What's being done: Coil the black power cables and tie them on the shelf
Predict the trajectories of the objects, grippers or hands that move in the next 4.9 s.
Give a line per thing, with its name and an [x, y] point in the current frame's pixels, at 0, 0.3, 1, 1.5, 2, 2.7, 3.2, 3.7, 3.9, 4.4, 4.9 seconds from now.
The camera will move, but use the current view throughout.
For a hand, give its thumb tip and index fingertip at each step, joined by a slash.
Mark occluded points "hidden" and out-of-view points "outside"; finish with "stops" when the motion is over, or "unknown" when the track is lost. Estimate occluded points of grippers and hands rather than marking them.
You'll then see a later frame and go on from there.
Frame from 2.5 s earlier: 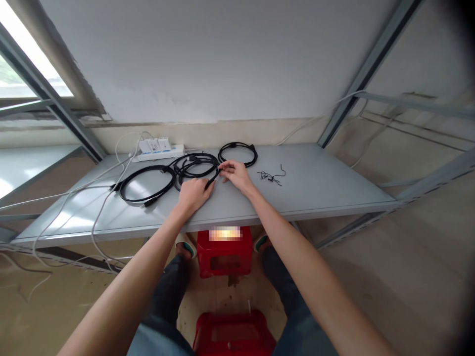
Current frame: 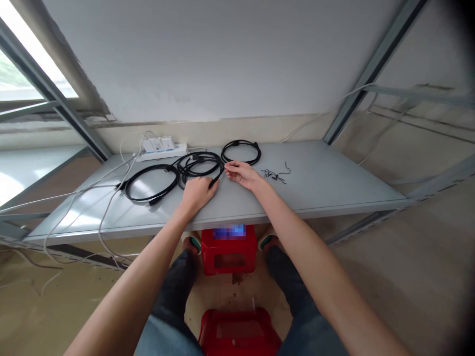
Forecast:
right hand: [222, 165]/[227, 165] [222, 171]/[224, 168] [220, 177]/[224, 175] [226, 171]/[222, 172] [220, 174]/[223, 173] stops

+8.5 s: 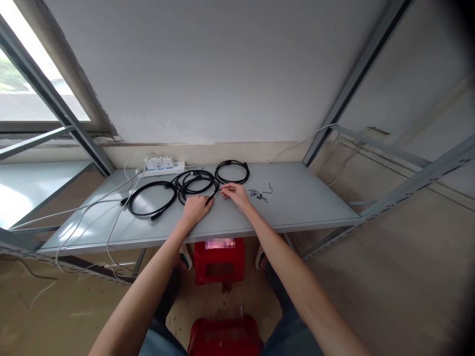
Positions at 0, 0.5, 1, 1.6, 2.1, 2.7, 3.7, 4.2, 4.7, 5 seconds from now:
black twist tie: [220, 190] [218, 193] [220, 195] [228, 190] [267, 188] [270, 194] [272, 192] [267, 195] stops
left hand: [213, 199]/[206, 204] [213, 199]/[206, 203] [213, 199]/[206, 204] [213, 199]/[205, 205] [213, 199]/[206, 204] [212, 200]/[205, 205] [213, 196]/[202, 202] [202, 200]/[192, 207] [205, 202]/[197, 210] [204, 202]/[196, 210]
right hand: [220, 188]/[220, 189] [218, 191]/[220, 190] [217, 192]/[220, 193] [228, 187]/[228, 190] [269, 184]/[267, 186] [272, 194]/[269, 193] [279, 195]/[273, 193] [280, 194]/[276, 191] [236, 200]/[229, 197] [210, 184]/[213, 185]

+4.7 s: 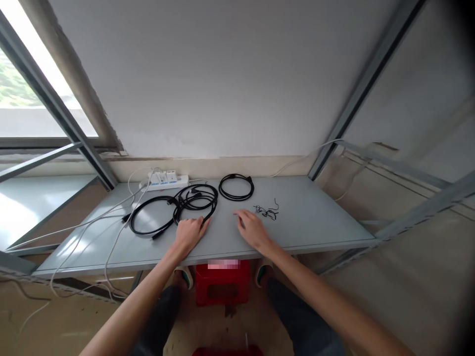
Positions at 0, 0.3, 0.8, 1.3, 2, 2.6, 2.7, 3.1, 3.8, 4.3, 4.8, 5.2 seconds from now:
coiled black power cable: [194, 199] [196, 199] [201, 184] [227, 172] [238, 199] [220, 202] [216, 203] [210, 208] [206, 216] stops
left hand: [209, 220]/[200, 227] [207, 219]/[199, 227] [209, 221]/[201, 230] [209, 225]/[202, 232] [209, 206]/[210, 202] [206, 203]/[206, 199] [204, 204]/[204, 199] [200, 205]/[199, 202] [209, 212]/[212, 205] [223, 228]/[234, 209] [223, 226]/[234, 206] [221, 224]/[234, 209]
right hand: [240, 218]/[233, 214] [214, 200]/[216, 200] [212, 176]/[212, 175] [241, 161]/[241, 163] [254, 198]/[256, 206] [230, 210]/[232, 215] [225, 213]/[228, 216] [231, 203]/[231, 198] [226, 210]/[226, 211] [227, 212]/[222, 211] [224, 216]/[220, 209] [226, 216]/[222, 215]

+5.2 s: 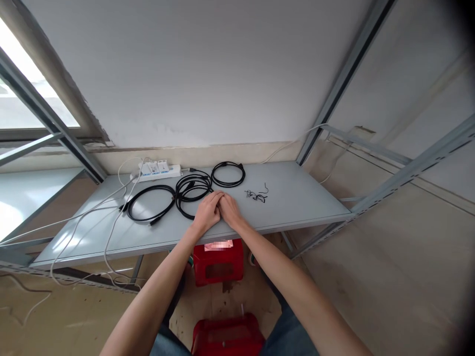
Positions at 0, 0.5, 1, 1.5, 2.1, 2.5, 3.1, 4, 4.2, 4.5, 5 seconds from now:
left hand: [215, 208]/[226, 194] [216, 208]/[227, 195] [216, 210]/[227, 192] [218, 209]/[229, 191] [215, 208]/[225, 194] [212, 207]/[221, 196] [213, 207]/[210, 208] [241, 301]/[256, 278] unknown
right hand: [219, 202]/[215, 200] [219, 200]/[214, 198] [221, 198]/[218, 196] [217, 196]/[215, 183] [217, 199]/[212, 185] [217, 196]/[215, 185] [218, 195]/[216, 199] stops

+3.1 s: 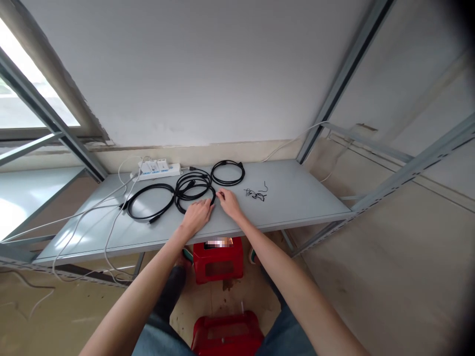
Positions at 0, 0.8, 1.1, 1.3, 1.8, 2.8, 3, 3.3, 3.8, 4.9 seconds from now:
left hand: [212, 206]/[210, 207] [238, 298]/[254, 275] unknown

